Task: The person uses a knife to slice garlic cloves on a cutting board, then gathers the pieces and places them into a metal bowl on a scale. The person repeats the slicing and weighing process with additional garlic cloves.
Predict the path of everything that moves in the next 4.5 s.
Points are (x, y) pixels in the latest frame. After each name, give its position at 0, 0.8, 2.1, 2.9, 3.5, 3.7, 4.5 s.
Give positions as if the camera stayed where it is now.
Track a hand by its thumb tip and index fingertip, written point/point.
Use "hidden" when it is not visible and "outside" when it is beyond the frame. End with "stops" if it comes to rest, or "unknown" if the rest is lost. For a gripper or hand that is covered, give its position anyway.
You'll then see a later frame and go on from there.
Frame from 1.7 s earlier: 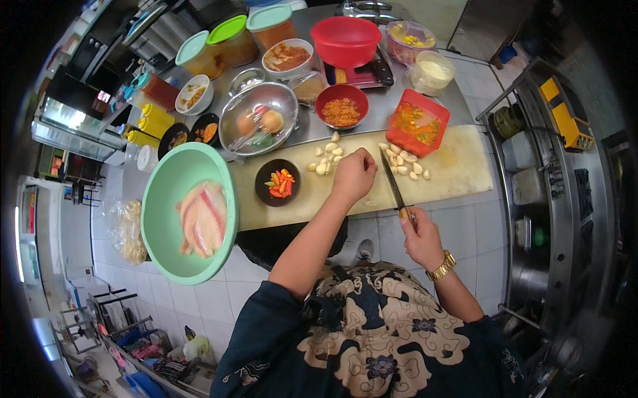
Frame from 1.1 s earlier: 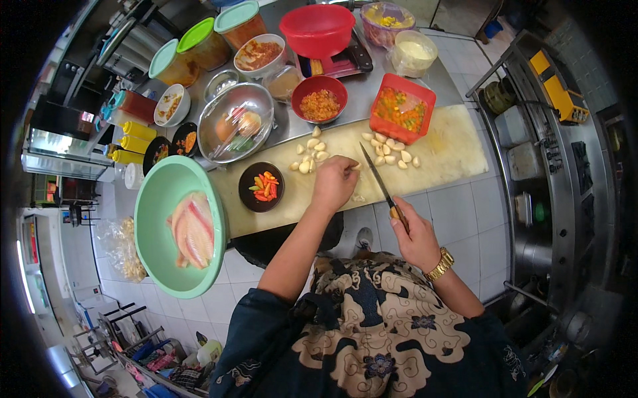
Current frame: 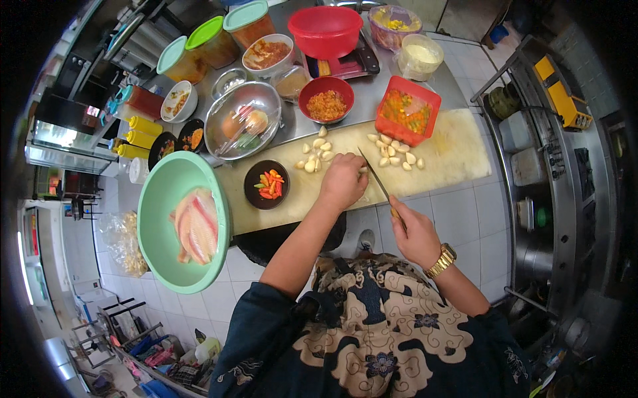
kitchen knife with wooden handle: (384, 189) (381, 188) (387, 186) (390, 194) (400, 194) (399, 193) (389, 183)
peeled garlic clove: hidden hidden (364, 165) (353, 149) (377, 150) (365, 147) hidden
left hand: (362, 175)/(363, 166) (312, 161)/(309, 155) (361, 168)/(362, 163) (352, 153)/(349, 146) (375, 164)/(377, 161) (350, 180)/(349, 179) (358, 168)/(360, 160)
right hand: (394, 220)/(393, 197) (399, 221)/(396, 198) (400, 219)/(400, 195) (405, 229)/(403, 206) (414, 230)/(414, 207) (414, 229)/(413, 207) (398, 212)/(400, 190)

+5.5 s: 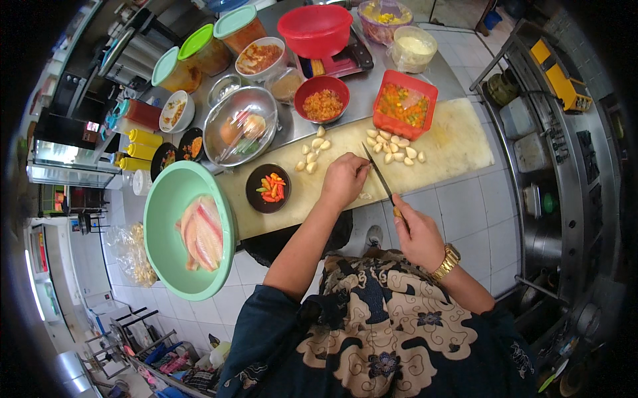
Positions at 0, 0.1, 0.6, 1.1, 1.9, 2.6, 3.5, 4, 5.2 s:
kitchen knife with wooden handle: (385, 184) (385, 184) (399, 195) (378, 179) (387, 187) (400, 194) (397, 188) (384, 187) (381, 192)
peeled garlic clove: (366, 165) (367, 165) (363, 149) hidden hidden hidden hidden hidden hidden
peeled garlic clove: hidden hidden hidden hidden (367, 168) (361, 153) hidden hidden hidden
peeled garlic clove: hidden hidden hidden hidden hidden hidden (350, 154) (358, 163) (367, 157)
left hand: (367, 168)/(366, 165) (367, 167)/(367, 163) (358, 152)/(359, 146) (322, 149)/(321, 143) (367, 173)/(368, 170) (337, 154)/(342, 146) (349, 158)/(345, 152) (359, 168)/(357, 159) (338, 146)/(339, 134)
right hand: (397, 219)/(396, 194) (396, 218)/(394, 194) (413, 229)/(410, 204) (393, 211)/(390, 187) (402, 220)/(399, 196) (417, 230)/(413, 205) (410, 222)/(408, 196) (400, 221)/(397, 196) (400, 227)/(393, 203)

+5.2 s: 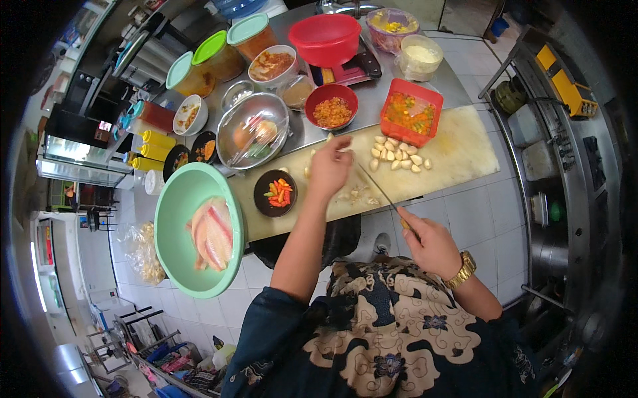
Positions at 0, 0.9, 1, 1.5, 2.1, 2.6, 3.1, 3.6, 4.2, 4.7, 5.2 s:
kitchen knife with wooden handle: (388, 198) (392, 194) (390, 193) (384, 192) (401, 200) (388, 197) (392, 188) (389, 190) (380, 190) (390, 188) (389, 182)
peeled garlic clove: hidden (364, 169) (364, 171) (364, 171) (353, 158) (369, 160) hidden hidden hidden hidden hidden
peeled garlic clove: (327, 148) (327, 148) (327, 148) (327, 148) (327, 148) (327, 148) (330, 144) (365, 170) (363, 173) (345, 157) hidden
left hand: (347, 153)/(348, 141) (363, 176)/(362, 168) (363, 177)/(363, 168) (365, 175)/(363, 172) (359, 161)/(350, 157) (305, 147)/(307, 141) (334, 151)/(330, 144) (364, 176)/(365, 168) (364, 177)/(361, 175) (349, 162)/(342, 158) (322, 145)/(328, 137)
right hand: (405, 233)/(399, 209) (406, 227)/(404, 203) (404, 228)/(402, 203) (398, 226)/(395, 200) (416, 235)/(412, 210) (406, 231)/(401, 206) (407, 221)/(404, 197) (404, 226)/(401, 200) (395, 228)/(391, 200) (407, 221)/(401, 198) (403, 213)/(399, 190)

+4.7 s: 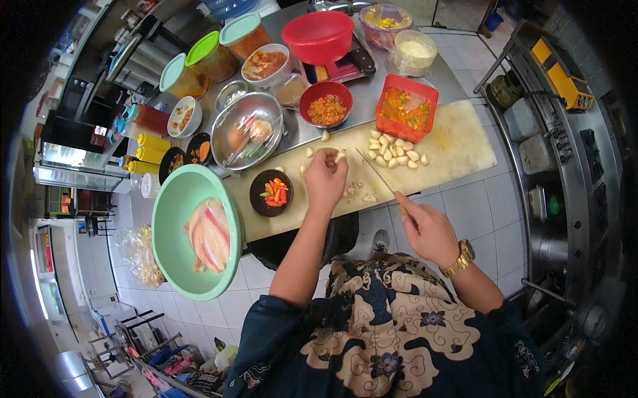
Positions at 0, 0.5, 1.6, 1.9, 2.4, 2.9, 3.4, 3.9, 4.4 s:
kitchen knife with wooden handle: (387, 185) (385, 180) (390, 184) (387, 186) (380, 186) (378, 188) (379, 199) (378, 184) (384, 182)
peeled garlic clove: (325, 135) (323, 136) (346, 161) (340, 157) (353, 168) (355, 169) (357, 149) hidden hidden
peeled garlic clove: (302, 169) (302, 169) (302, 169) (302, 169) (302, 169) (302, 169) (302, 169) (330, 166) (356, 164)
left hand: (345, 160)/(337, 156) (317, 144)/(323, 135) (343, 166)/(343, 154) (335, 161)/(336, 153) (356, 171)/(356, 166) (354, 169)/(353, 164) (348, 148)/(347, 143) (303, 172)/(298, 167) (357, 170)/(355, 161)

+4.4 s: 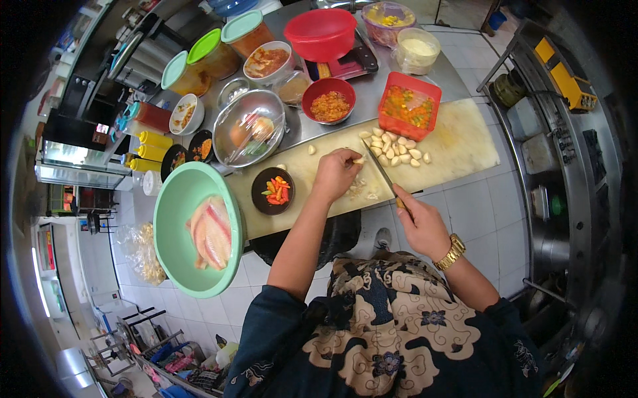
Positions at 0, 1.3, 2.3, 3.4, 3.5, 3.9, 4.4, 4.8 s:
kitchen knife with wooden handle: (387, 179) (387, 187) (384, 183) (384, 190) (377, 188) (375, 190) (380, 184) (389, 191)
peeled garlic clove: (312, 149) (342, 148) (348, 165) hidden hidden hidden hidden hidden
peeled garlic clove: hidden hidden hidden (351, 169) (351, 170) (351, 170) (338, 160) hidden
left hand: (360, 166)/(358, 157) (346, 150)/(341, 145) (349, 166)/(346, 157) (350, 172)/(349, 165) (350, 172)/(350, 166) (348, 174)/(350, 168) (336, 162)/(336, 156) (333, 151)/(334, 148)
right hand: (401, 211)/(397, 186) (403, 219)/(395, 194) (401, 213)/(395, 188) (401, 221)/(397, 196) (395, 220)/(389, 195) (392, 219)/(385, 194) (398, 214)/(391, 192) (409, 225)/(402, 200)

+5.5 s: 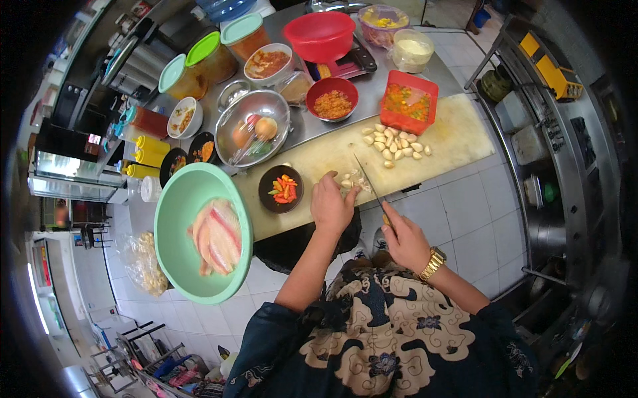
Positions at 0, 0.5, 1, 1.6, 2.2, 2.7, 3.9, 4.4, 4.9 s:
kitchen knife with wooden handle: (375, 192) (391, 186) (397, 175) (425, 169) (390, 177) (401, 188) (397, 231) (373, 209) (364, 198)
peeled garlic clove: (346, 184) (342, 184) (345, 161) (364, 146) hidden hidden hidden hidden hidden
small heap of garlic trimmings: (358, 182) (358, 182) (358, 182) (358, 182) (358, 182) (358, 182) (358, 182) (348, 206) (346, 222)
left hand: (355, 192)/(335, 176) (343, 187)/(335, 181) (349, 163)/(346, 154) (343, 145)/(340, 130) (332, 173)/(329, 168) (365, 176)/(351, 161) (347, 208)/(369, 202) (345, 212)/(363, 206) (335, 212)/(352, 207)
right hand: (387, 229)/(387, 205) (402, 220)/(403, 196) (415, 207)/(411, 180) (439, 201)/(437, 176) (413, 206)/(404, 185) (427, 218)/(420, 196) (412, 247)/(404, 226) (404, 230)/(390, 214) (392, 216)/(377, 200)

